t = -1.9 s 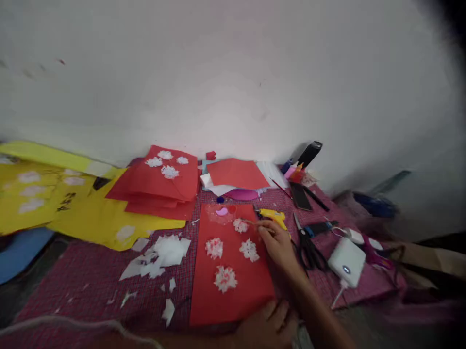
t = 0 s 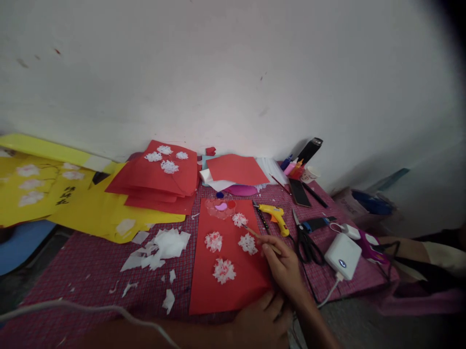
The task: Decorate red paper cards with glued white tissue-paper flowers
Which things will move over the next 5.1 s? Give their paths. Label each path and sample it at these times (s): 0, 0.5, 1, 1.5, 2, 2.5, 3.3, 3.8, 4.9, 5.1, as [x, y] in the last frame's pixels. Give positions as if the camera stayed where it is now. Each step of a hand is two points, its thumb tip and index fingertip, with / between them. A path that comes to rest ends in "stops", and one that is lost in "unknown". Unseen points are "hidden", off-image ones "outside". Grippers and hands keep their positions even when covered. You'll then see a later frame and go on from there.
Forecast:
thin wooden paintbrush: [265, 242] [261, 236] [257, 231] [258, 230] [245, 210] [248, 211] [273, 259] [272, 260] [277, 260] [278, 261]
left hand: [290, 344]/[293, 324] [288, 343]/[291, 325] [289, 343]/[291, 324] [289, 342]/[293, 320] [289, 338]/[291, 312] [291, 342]/[292, 314] [288, 344]/[291, 326] stops
right hand: [265, 246]/[260, 241] [264, 242]/[258, 238] [260, 237]/[255, 232] [261, 235]/[255, 230] [247, 214]/[243, 212] [251, 213]/[247, 212] [280, 268]/[276, 265] [277, 266]/[272, 263] [282, 267]/[278, 265] [281, 266]/[277, 263]

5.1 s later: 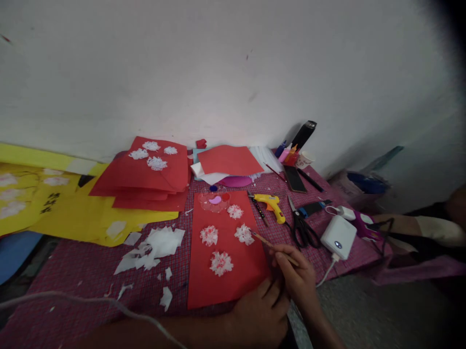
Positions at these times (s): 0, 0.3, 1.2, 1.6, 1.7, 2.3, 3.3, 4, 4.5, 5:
thin wooden paintbrush: [274, 249] [275, 249] [272, 251] [263, 222] [253, 210] [237, 202] [268, 233] [269, 242] [275, 245] [277, 249]
left hand: [286, 328]/[289, 309] [286, 328]/[288, 310] [287, 328]/[289, 309] [288, 326]/[290, 307] [288, 327]/[289, 304] [289, 322]/[290, 297] [289, 328]/[288, 309] stops
right hand: [277, 254]/[273, 251] [279, 255]/[275, 251] [277, 257]/[274, 255] [265, 225]/[262, 222] [254, 214]/[251, 212] [239, 205]/[235, 204] [271, 236]/[267, 234] [272, 246]/[268, 242] [277, 250]/[273, 246] [280, 255]/[276, 249]

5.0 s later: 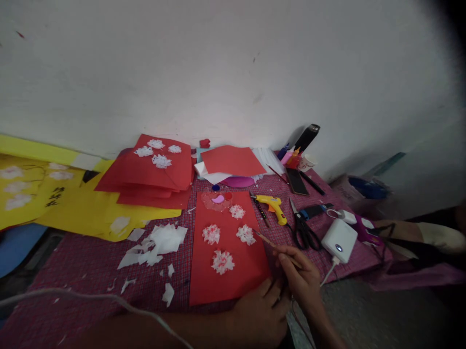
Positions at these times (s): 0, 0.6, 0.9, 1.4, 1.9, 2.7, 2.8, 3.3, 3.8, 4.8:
thin wooden paintbrush: [278, 249] [266, 246] [265, 246] [263, 248] [263, 251] [261, 256] [262, 257] [264, 256] [242, 204] [263, 221]
right hand: [281, 255]/[277, 250] [271, 254]/[265, 249] [269, 255]/[264, 249] [265, 254]/[259, 249] [265, 258]/[258, 253] [265, 266]/[258, 260] [266, 267]/[259, 261] [270, 265]/[263, 258] [244, 207]/[238, 207] [266, 227]/[262, 223]

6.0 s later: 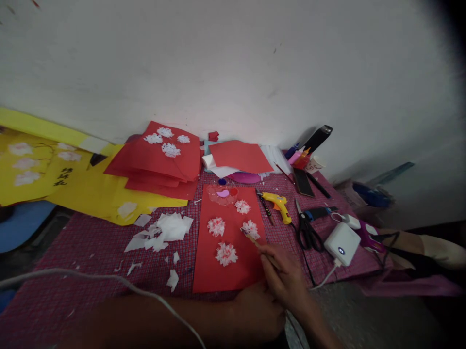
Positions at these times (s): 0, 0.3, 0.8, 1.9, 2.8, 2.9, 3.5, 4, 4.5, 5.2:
thin wooden paintbrush: [261, 249] [270, 254] [272, 258] [276, 260] [280, 253] [274, 237] [249, 200] [253, 199] [289, 254] [284, 261]
left hand: [277, 321]/[280, 310] [280, 323]/[286, 309] [283, 322]/[292, 307] [282, 326]/[292, 305] [283, 326]/[288, 308] [284, 325]/[287, 309] [288, 318]/[289, 295] [287, 321]/[289, 299] [284, 325]/[286, 307] [282, 329]/[286, 307]
right hand: [266, 259]/[258, 254] [275, 267]/[268, 260] [276, 271]/[269, 263] [281, 274]/[276, 266] [283, 264]/[277, 257] [278, 247]/[271, 240] [251, 202]/[246, 201] [254, 202]/[249, 200] [293, 260]/[289, 254] [291, 273]/[285, 266]

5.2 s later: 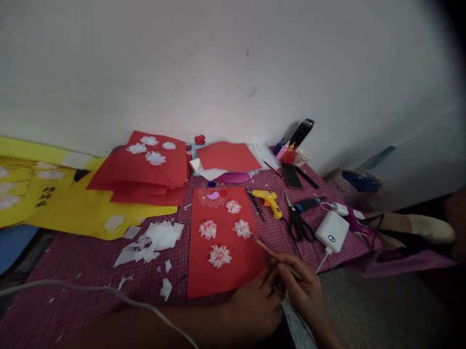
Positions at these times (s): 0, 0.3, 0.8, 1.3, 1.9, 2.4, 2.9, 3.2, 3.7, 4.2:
thin wooden paintbrush: [275, 256] [273, 257] [273, 254] [270, 252] [270, 252] [268, 250] [263, 240] [261, 243] [263, 247] [269, 238]
right hand: [282, 266]/[277, 260] [278, 267]/[271, 263] [279, 265]/[273, 260] [277, 264]/[270, 258] [275, 261]/[269, 255] [273, 257]/[266, 253] [268, 248]/[262, 243] [267, 251]/[259, 247] [269, 255]/[261, 251] [272, 245]/[265, 240]

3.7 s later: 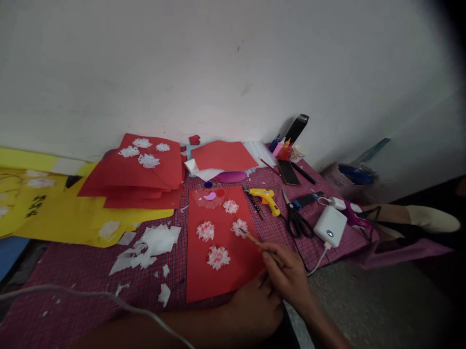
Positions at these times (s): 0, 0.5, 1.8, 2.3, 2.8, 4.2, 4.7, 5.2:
thin wooden paintbrush: [261, 246] [266, 238] [262, 244] [261, 245] [263, 245] [263, 253] [266, 253] [270, 246]
right hand: [268, 254]/[260, 251] [270, 245]/[263, 240] [268, 251]/[261, 246] [266, 254]/[260, 250] [269, 253]/[262, 249] [267, 262]/[260, 258] [270, 262]/[263, 256] [274, 253]/[268, 249]

